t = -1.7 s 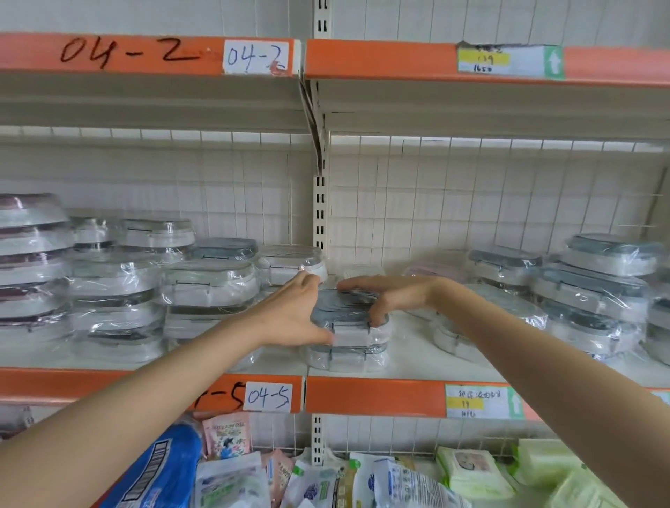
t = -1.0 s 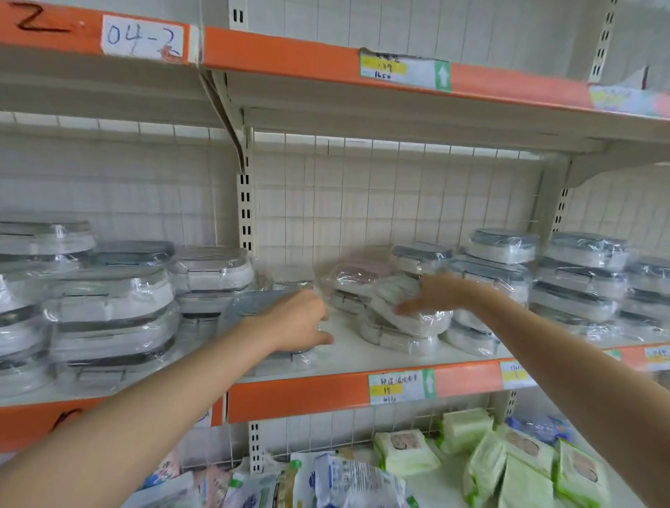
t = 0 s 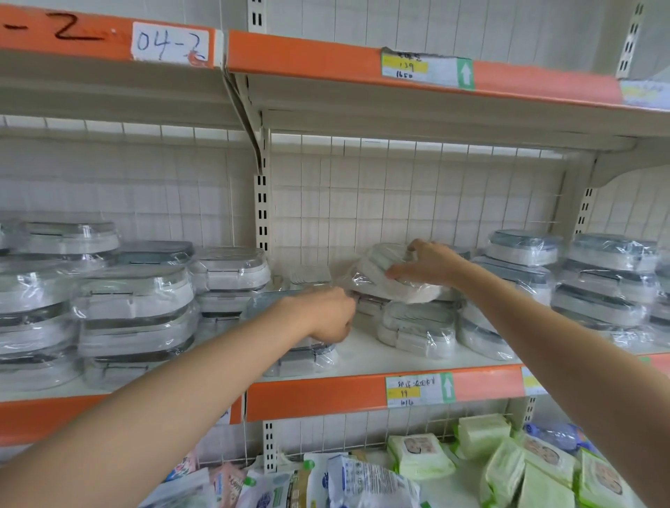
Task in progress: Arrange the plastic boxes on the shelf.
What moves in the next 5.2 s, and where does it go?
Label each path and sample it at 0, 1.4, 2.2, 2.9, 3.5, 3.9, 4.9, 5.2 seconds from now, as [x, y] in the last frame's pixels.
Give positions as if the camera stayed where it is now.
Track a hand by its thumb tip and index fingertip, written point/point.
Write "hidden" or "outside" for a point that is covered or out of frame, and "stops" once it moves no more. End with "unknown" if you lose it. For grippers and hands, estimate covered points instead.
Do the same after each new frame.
green-lidded plastic box: [396, 273] [317, 273] stops
green-lidded plastic box: [417, 328] [418, 333] [374, 324] [323, 245] [314, 245] [309, 243] stops
blue-lidded plastic box: [459, 255] [459, 255] [459, 255] [459, 255] [440, 249] [433, 231] [390, 332] [374, 327]
left hand: [342, 316]/[329, 322] [416, 343]/[403, 319] [393, 328]/[359, 313] [345, 230]/[308, 220] [339, 230]/[297, 218] [349, 230]/[324, 214] [393, 351]/[368, 310] [381, 348]/[349, 321]
right hand: [386, 272]/[407, 252] [453, 281]/[461, 287] [405, 269]/[402, 272] [415, 259]/[417, 264] [416, 254]/[437, 243] [405, 234]/[431, 216] [427, 270]/[432, 266] [426, 263]/[432, 270]

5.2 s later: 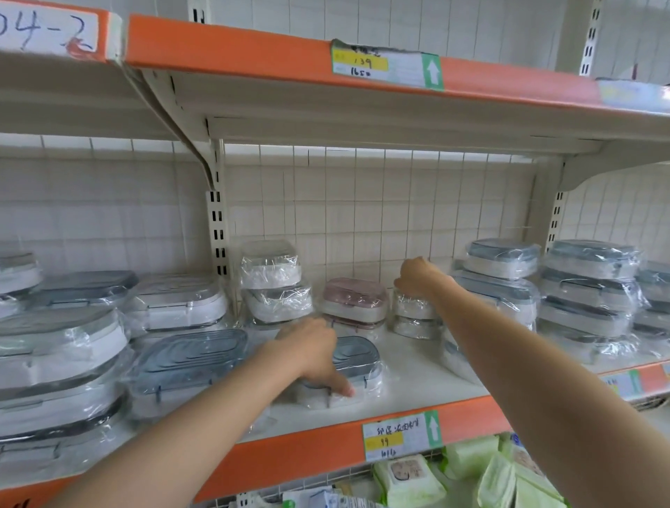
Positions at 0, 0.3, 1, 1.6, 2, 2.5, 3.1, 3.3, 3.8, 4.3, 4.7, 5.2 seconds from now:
blue-lidded plastic box: [343, 371] [351, 365] [378, 347] [219, 342] [182, 345] [188, 341] [191, 342] [210, 347] [193, 336] stops
green-lidded plastic box: [415, 304] [411, 302] [405, 261] [366, 278] [354, 283] [298, 291] [331, 347] [325, 357] [339, 361] [334, 358] [326, 357] [326, 357]
left hand: [356, 385]/[320, 354] [361, 386]/[334, 344] [388, 366]/[364, 322] [234, 350]/[230, 298] [179, 353]/[190, 303] [190, 357]/[183, 298] [220, 350]/[218, 292] [261, 349]/[259, 296] [252, 327]/[257, 300] [203, 358]/[214, 318] [208, 350]/[215, 318] [207, 483]/[231, 425]
right hand: [402, 280]/[408, 287] [392, 277]/[412, 277] [385, 250]/[411, 236] [349, 264]/[375, 238] [339, 270]/[365, 239] [297, 284]/[319, 234] [322, 351]/[333, 300] [320, 371]/[330, 316] [331, 383]/[342, 327] [353, 397]/[356, 339] [346, 399]/[354, 332] [349, 398]/[353, 334]

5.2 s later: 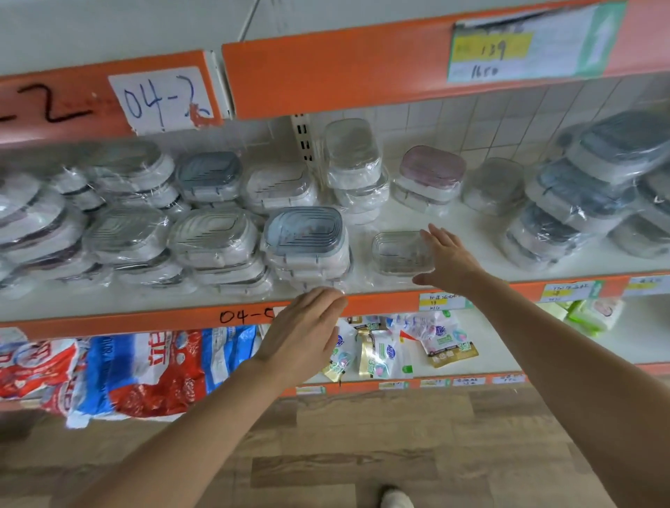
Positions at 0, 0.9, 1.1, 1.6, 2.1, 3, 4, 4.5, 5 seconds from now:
green-lidded plastic box: [401, 256] [401, 256] [401, 256] [401, 256] [405, 252] [474, 271] [233, 308] [214, 264] [206, 239]
blue-lidded plastic box: [622, 147] [622, 147] [622, 147] [622, 147] [609, 152] [570, 185] [319, 229] [299, 221] [299, 220]
left hand: [332, 333]/[340, 306] [450, 276]/[448, 246] [491, 276]/[487, 241] [507, 262]/[500, 229] [443, 266]/[437, 214] [491, 297]/[467, 228] [254, 340]/[219, 263] [227, 289]/[209, 232] [218, 262]/[199, 208]
right hand: [412, 278]/[423, 224] [492, 256]/[507, 210] [559, 259]/[581, 211] [648, 208]/outside [636, 171]/[616, 102] [574, 217]/[578, 138] [322, 267]/[326, 193] [307, 251]/[302, 185] [305, 249]/[307, 190]

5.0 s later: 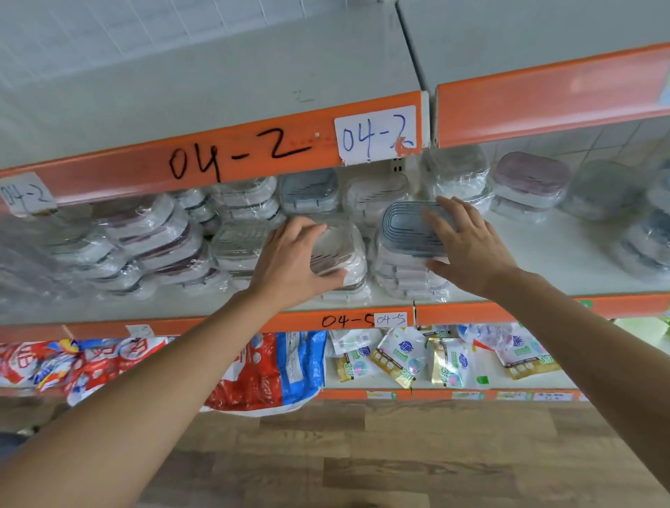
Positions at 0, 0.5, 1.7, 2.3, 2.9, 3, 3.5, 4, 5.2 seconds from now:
green-lidded plastic box: [333, 249] [323, 234] [321, 216] [316, 222] stops
left hand: [347, 270]/[324, 221] [330, 247]/[315, 199] [334, 239]/[334, 206] [339, 249]/[340, 217] [460, 377]/[432, 330] [505, 390]/[468, 339] [568, 303]/[534, 260] [520, 265]/[500, 240] [548, 253]/[528, 257]
right hand: [423, 258]/[425, 202] [422, 257]/[425, 200] [419, 246]/[421, 196] [436, 271]/[443, 217] [587, 368]/[581, 298] [645, 387]/[632, 308] [658, 304]/[650, 250] [555, 262]/[558, 232] outside

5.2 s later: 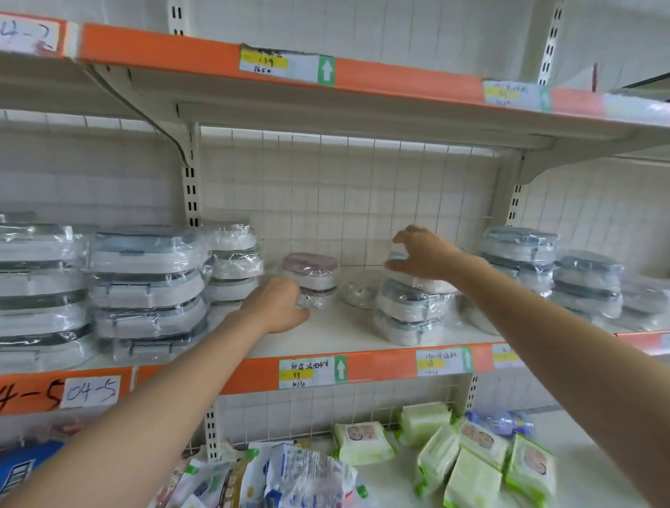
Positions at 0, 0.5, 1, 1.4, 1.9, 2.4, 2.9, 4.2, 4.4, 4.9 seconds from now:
blue-lidded plastic box: [421, 270] [404, 259] [286, 318] [332, 298] stops
blue-lidded plastic box: [412, 303] [412, 303] [412, 303] [412, 303] [386, 279] [278, 291] [279, 300] [265, 306] stops
blue-lidded plastic box: [408, 329] [408, 329] [408, 329] [408, 329] [408, 329] [387, 321] [378, 293] [293, 270] [286, 270] [286, 270]
left hand: [306, 307]/[288, 310] [334, 295]/[320, 295] [263, 287]/[258, 276] [376, 277]/[346, 288] [401, 285]/[365, 274] [282, 287]/[276, 286] [265, 302]/[275, 270] [323, 263]/[321, 252] [363, 273]/[358, 268] [375, 284]/[363, 284]
right hand: [382, 262]/[393, 238] [390, 262]/[420, 251] [279, 332]/[300, 302] [412, 273]/[416, 251] [448, 287]/[434, 271] [391, 328]/[388, 301] [370, 296]/[387, 289] [357, 270]/[367, 258] [399, 267]/[410, 256] [420, 253]/[440, 241]

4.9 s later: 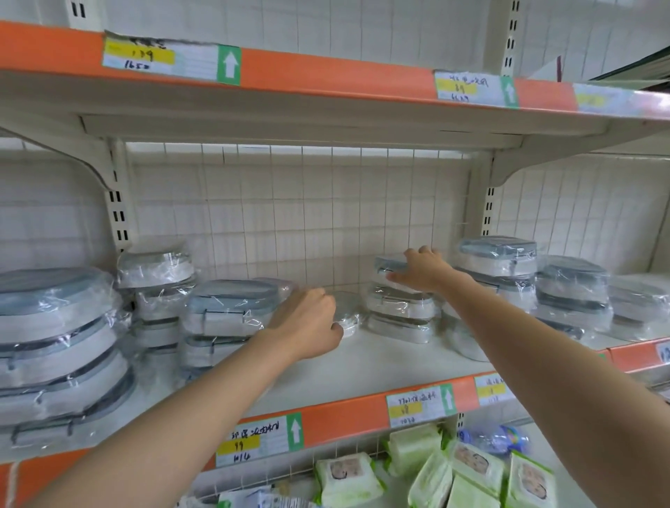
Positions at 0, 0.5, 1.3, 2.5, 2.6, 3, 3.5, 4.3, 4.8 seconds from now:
blue-lidded plastic box: [401, 272] [392, 274] [340, 362] stops
green-lidded plastic box: [401, 303] [401, 303] [401, 303] [401, 303] [397, 303] [397, 278] [395, 295] [398, 299] [398, 299]
left hand: [333, 316]/[320, 316] [314, 314]/[301, 321] [333, 317]/[325, 309] [320, 340]/[315, 342] [320, 338]/[317, 343] [323, 337]/[320, 341] [324, 337]/[315, 340] [342, 322]/[332, 320] [352, 315]/[341, 321]
right hand: [387, 272]/[409, 255] [377, 274]/[394, 249] [370, 332]/[385, 298] [380, 297]/[392, 270] [374, 300]/[384, 271] [381, 289]/[394, 263] [389, 300]/[392, 278] [411, 275]/[412, 250] [463, 273]/[478, 239]

